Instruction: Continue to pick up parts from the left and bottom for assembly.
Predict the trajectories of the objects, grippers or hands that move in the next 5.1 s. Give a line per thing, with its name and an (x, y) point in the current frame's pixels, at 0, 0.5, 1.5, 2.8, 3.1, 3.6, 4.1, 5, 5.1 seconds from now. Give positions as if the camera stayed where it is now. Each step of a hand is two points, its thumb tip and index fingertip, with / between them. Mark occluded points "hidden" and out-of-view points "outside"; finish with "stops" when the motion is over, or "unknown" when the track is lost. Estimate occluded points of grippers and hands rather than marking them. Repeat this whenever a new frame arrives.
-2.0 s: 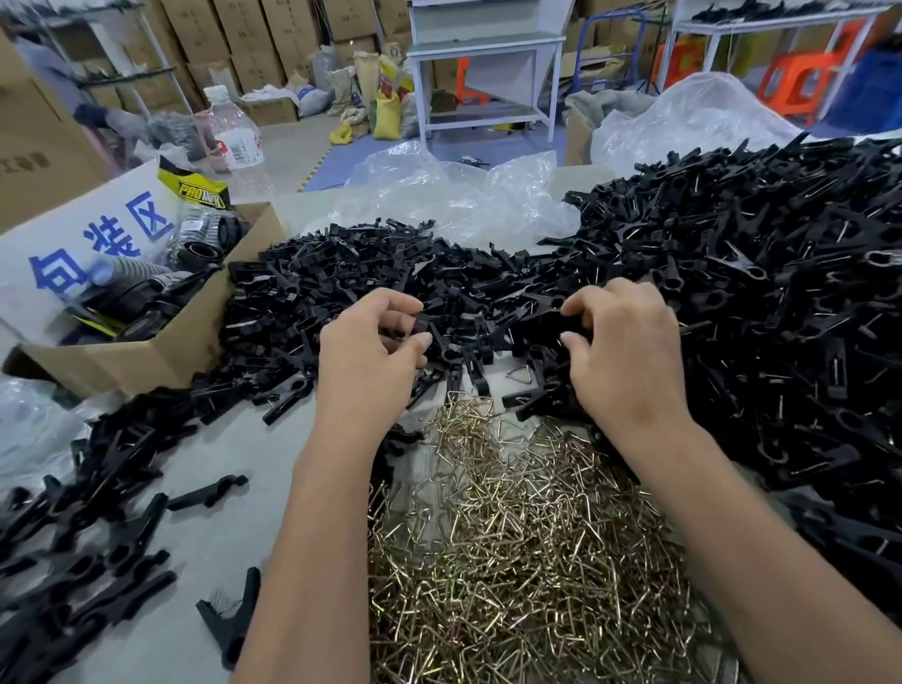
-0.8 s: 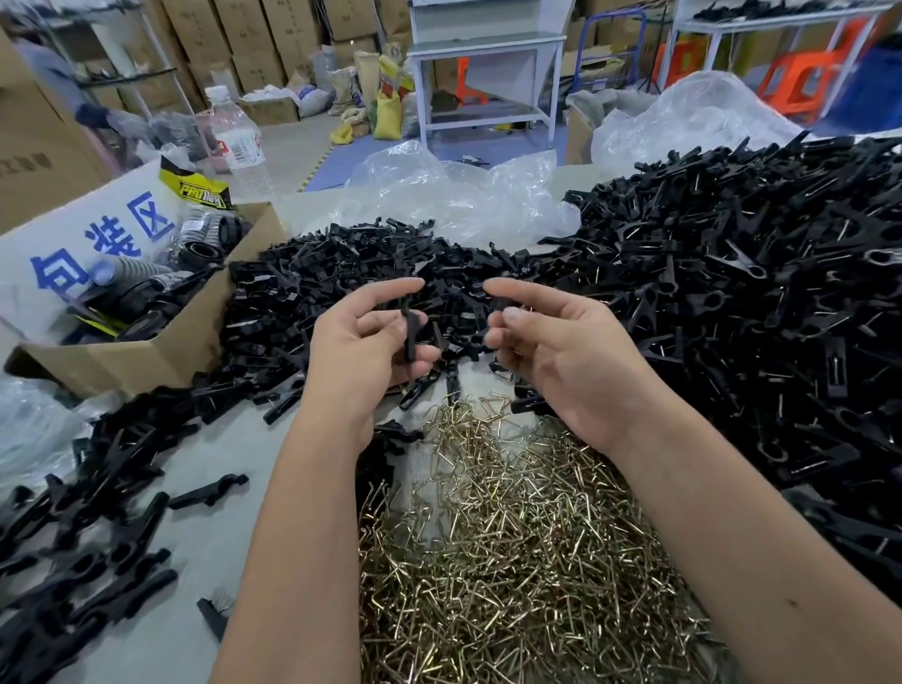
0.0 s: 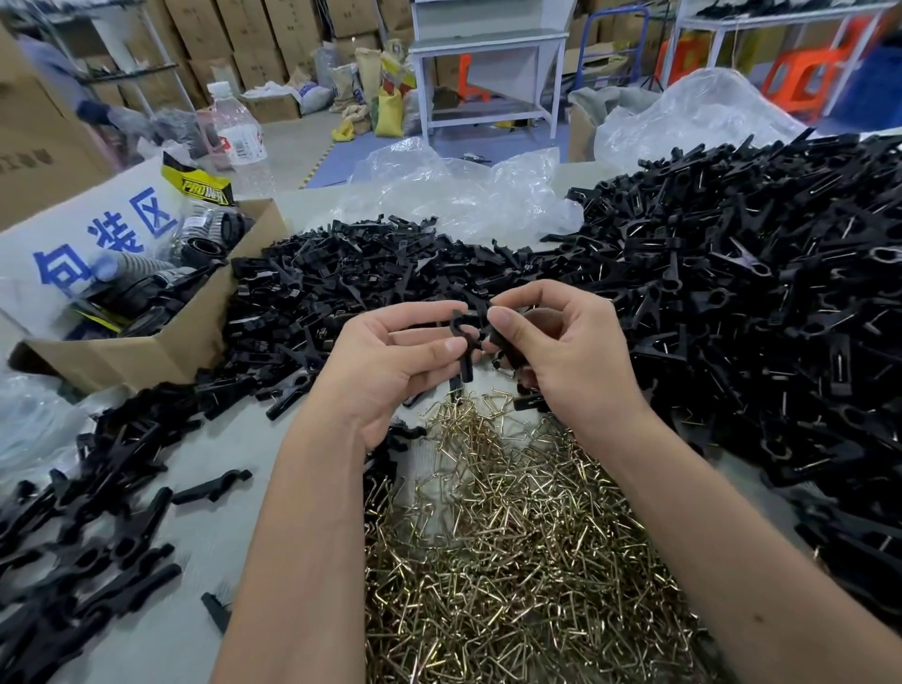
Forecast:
black plastic clip half: (464, 346) (475, 352) (470, 353) (405, 307) (405, 303) (466, 336) (471, 346) stops
black plastic clip half: (496, 333) (489, 342) (477, 340) (401, 300) (401, 298) (469, 323) (474, 331) (480, 323) (480, 327)
brass wire spring: hidden hidden hidden (436, 434) (460, 370) (493, 326) (494, 334) hidden hidden
left hand: (462, 349)/(461, 311) (479, 355)/(476, 323) (471, 354)/(464, 321) (411, 323)/(382, 316) (419, 319)/(389, 324) (469, 356)/(445, 308) (470, 364)/(454, 324) (477, 360)/(422, 317) (476, 367)/(422, 321)
right hand: (491, 313)/(493, 314) (485, 323)/(476, 318) (485, 339)/(481, 330) (436, 423)/(448, 428) (454, 356)/(453, 361) (498, 326)/(500, 320) (493, 335)/(509, 324) (510, 321)/(450, 311) (506, 328)/(456, 320)

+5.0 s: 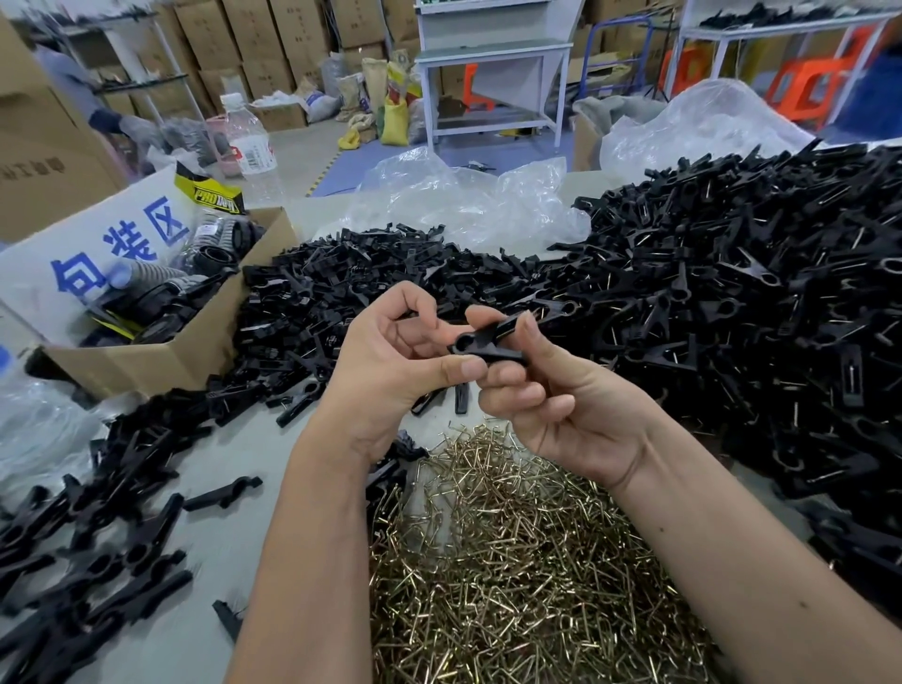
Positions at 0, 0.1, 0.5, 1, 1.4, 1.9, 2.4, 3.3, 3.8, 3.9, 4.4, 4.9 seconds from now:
black plastic clip half: (488, 347) (488, 351) (500, 349) (502, 355) (505, 358) (507, 360) hidden hidden hidden hidden hidden hidden
black plastic clip half: (492, 333) (492, 337) (500, 336) (505, 342) (505, 345) (507, 349) hidden hidden hidden hidden hidden hidden
black plastic clip half: hidden hidden hidden hidden hidden hidden (445, 379) (415, 357) (456, 350) (458, 344) (473, 344) (476, 350)
black plastic clip half: hidden hidden hidden hidden hidden hidden hidden (468, 406) (489, 341) (494, 334) (486, 338) (485, 343)
left hand: (488, 369)/(433, 326) (487, 376)/(433, 330) (508, 365)/(447, 324) (502, 385)/(446, 340) (505, 387)/(446, 346) (509, 386)/(450, 350) (470, 398)/(452, 358) (416, 367)/(414, 352) (473, 369)/(463, 334) (471, 364)/(462, 335) (484, 363)/(466, 340) (477, 364)/(471, 346)
right hand: (523, 331)/(461, 321) (519, 339)/(468, 330) (530, 335)/(485, 328) (529, 339)/(490, 336) (533, 346)/(491, 340) (524, 343)/(490, 343) (552, 317)/(570, 241) (472, 406)/(462, 377) (483, 358)/(491, 336) (484, 355)/(497, 317) (501, 343)/(478, 308) (500, 349)/(488, 333)

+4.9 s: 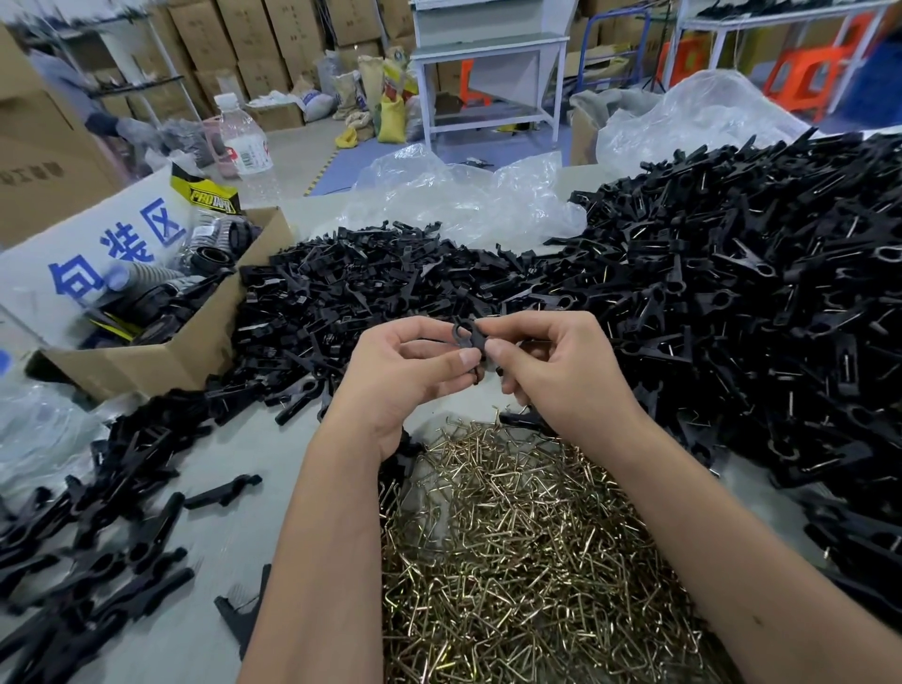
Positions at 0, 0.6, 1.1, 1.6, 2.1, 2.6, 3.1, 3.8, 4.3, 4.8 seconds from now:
black plastic clip half: (472, 346) (465, 325) (419, 312) (418, 306) (436, 319) (458, 332) (472, 339) (482, 336) (487, 342) (493, 352)
black plastic clip half: (481, 338) (475, 322) (415, 305) (412, 301) (433, 312) (458, 322) (476, 327) (485, 322) (491, 325) (496, 338)
brass wire spring: hidden hidden (484, 419) (481, 385) (489, 397) (498, 385) (506, 332) (503, 326) hidden hidden
left hand: (472, 359)/(467, 342) (444, 316)/(444, 304) (422, 330)/(399, 320) (414, 326)/(394, 317) (432, 336)/(408, 322) (451, 350)/(426, 326) (465, 357)/(441, 327) (471, 356)/(448, 325) (474, 359)/(451, 327) (487, 375)/(458, 332)
right hand: (496, 344)/(483, 329) (496, 332)/(499, 331) (486, 406)/(488, 414) (472, 383)/(453, 370) (497, 390)/(486, 390) (514, 374)/(494, 376) (509, 335)/(516, 330) (507, 325)/(507, 333) (522, 321)/(470, 344) (514, 324)/(485, 324)

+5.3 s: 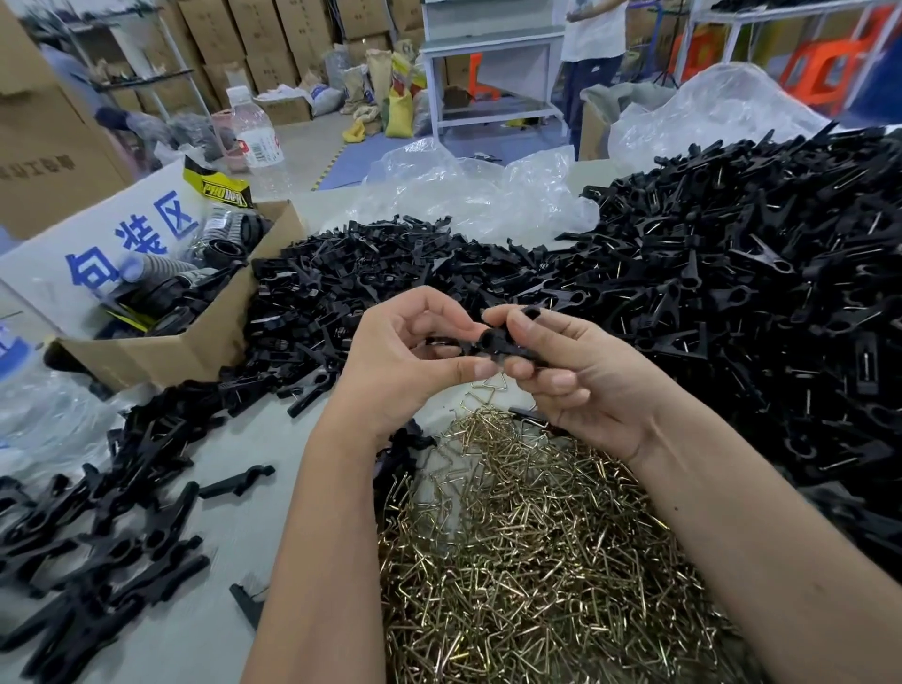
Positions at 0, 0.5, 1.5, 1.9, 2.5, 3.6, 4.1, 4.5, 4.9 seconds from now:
black plastic clip half: hidden hidden (410, 372) (432, 343) (480, 343) (495, 368) (441, 318) (436, 317) (478, 341)
black plastic clip half: hidden hidden (516, 354) (510, 329) (510, 338) (507, 358) (440, 311) (435, 310) (479, 328)
brass wire spring: hidden hidden hidden hidden hidden hidden hidden (482, 430) (521, 311)
left hand: (496, 371)/(467, 334) (408, 376)/(375, 378) (421, 400)/(425, 388) (445, 360)/(445, 351) (484, 324)/(466, 330) (496, 359)/(496, 320) (457, 333)/(429, 316) (452, 332)/(424, 318) (482, 358)/(457, 333)
right hand: (512, 323)/(485, 325) (533, 340)/(532, 305) (493, 355)/(496, 355) (508, 334)/(513, 328) (514, 327)/(505, 318) (504, 342)/(496, 341) (468, 432)/(459, 425) (479, 418)/(485, 427) (527, 313)/(524, 298)

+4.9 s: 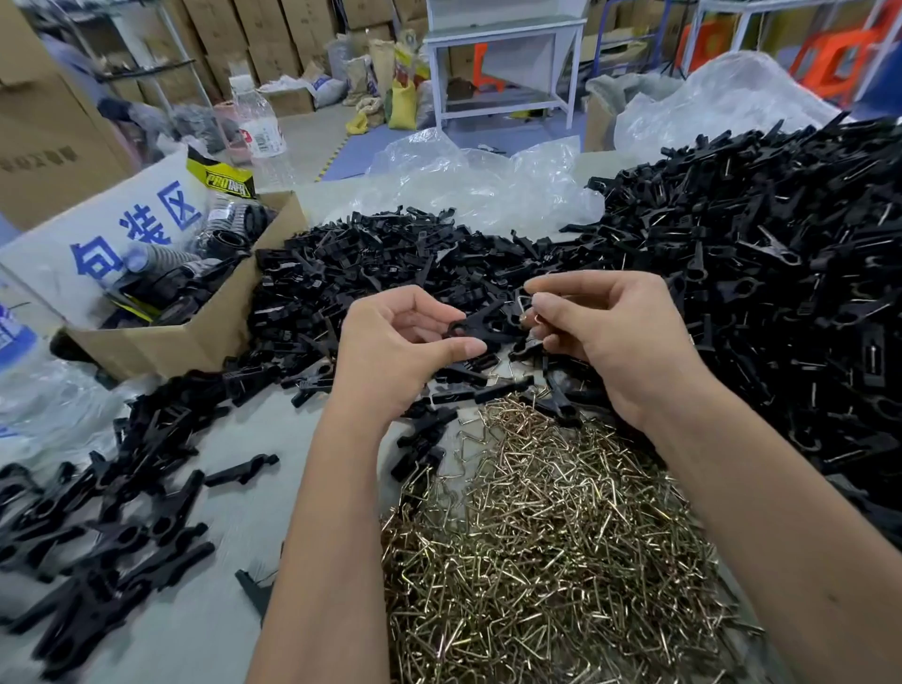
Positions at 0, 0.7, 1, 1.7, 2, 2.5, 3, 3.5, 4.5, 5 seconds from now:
black plastic clip half: (482, 331) (498, 330) (501, 332) (490, 331) (489, 326) (499, 328) (505, 336) (505, 336) (541, 309) hidden
black plastic clip half: (483, 319) (503, 313) (508, 315) (497, 314) (495, 310) (506, 311) (509, 316) (508, 319) (547, 292) hidden
brass wire spring: (526, 302) (520, 316) (521, 322) (510, 320) hidden hidden hidden hidden hidden hidden
left hand: (486, 349)/(461, 323) (510, 350)/(475, 325) (511, 356)/(482, 328) (499, 354)/(470, 327) (495, 348)/(469, 319) (500, 353)/(478, 322) (517, 368)/(492, 312) (499, 363)/(469, 325) (474, 372)/(456, 325) (465, 403)/(464, 387)
right hand: (532, 304)/(528, 289) (519, 309)/(524, 305) (524, 311)/(528, 312) (514, 309)/(510, 326) (505, 307)/(497, 327) (531, 318)/(482, 305) (522, 314)/(477, 312) (520, 317)/(471, 317) (532, 300)/(509, 290) (493, 357)/(482, 342)

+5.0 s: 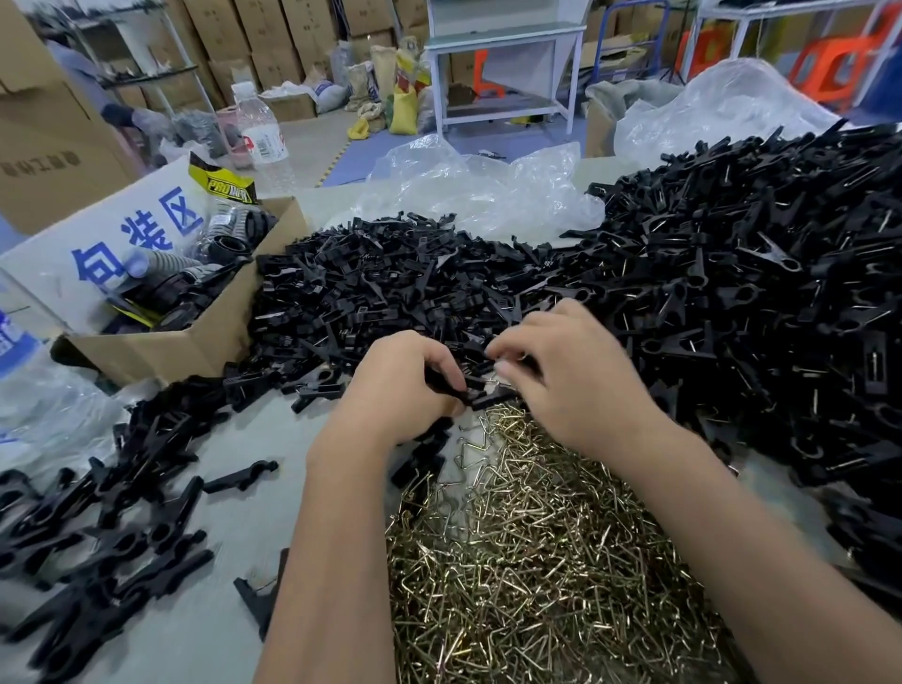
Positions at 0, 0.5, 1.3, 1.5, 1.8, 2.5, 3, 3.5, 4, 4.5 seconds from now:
black plastic clip half: (445, 385) (441, 331) (465, 344) (474, 342) (480, 348) (484, 347) (485, 346) (445, 316) (440, 317) (426, 306)
black plastic clip half: (524, 367) (515, 353) (518, 332) (501, 325) (491, 341) (493, 340) (494, 335) (444, 308) (437, 308) (423, 299)
brass wire spring: hidden hidden hidden hidden hidden hidden hidden hidden (510, 380) (499, 413)
left hand: (465, 410)/(464, 393) (449, 335)/(440, 317) (461, 345)/(469, 313) (470, 347)/(480, 309) (473, 350)/(479, 318) (480, 348)/(476, 310) (484, 351)/(480, 320) (447, 323)/(422, 305) (444, 324)/(419, 304) (438, 319)/(415, 303)
right hand: (494, 363)/(482, 348) (491, 353)/(498, 359) (503, 341)/(504, 329) (507, 335)/(488, 316) (500, 343)/(490, 340) (508, 330)/(491, 325) (510, 322)/(505, 323) (482, 411)/(497, 409) (507, 356)/(498, 356) (506, 410)/(509, 414)

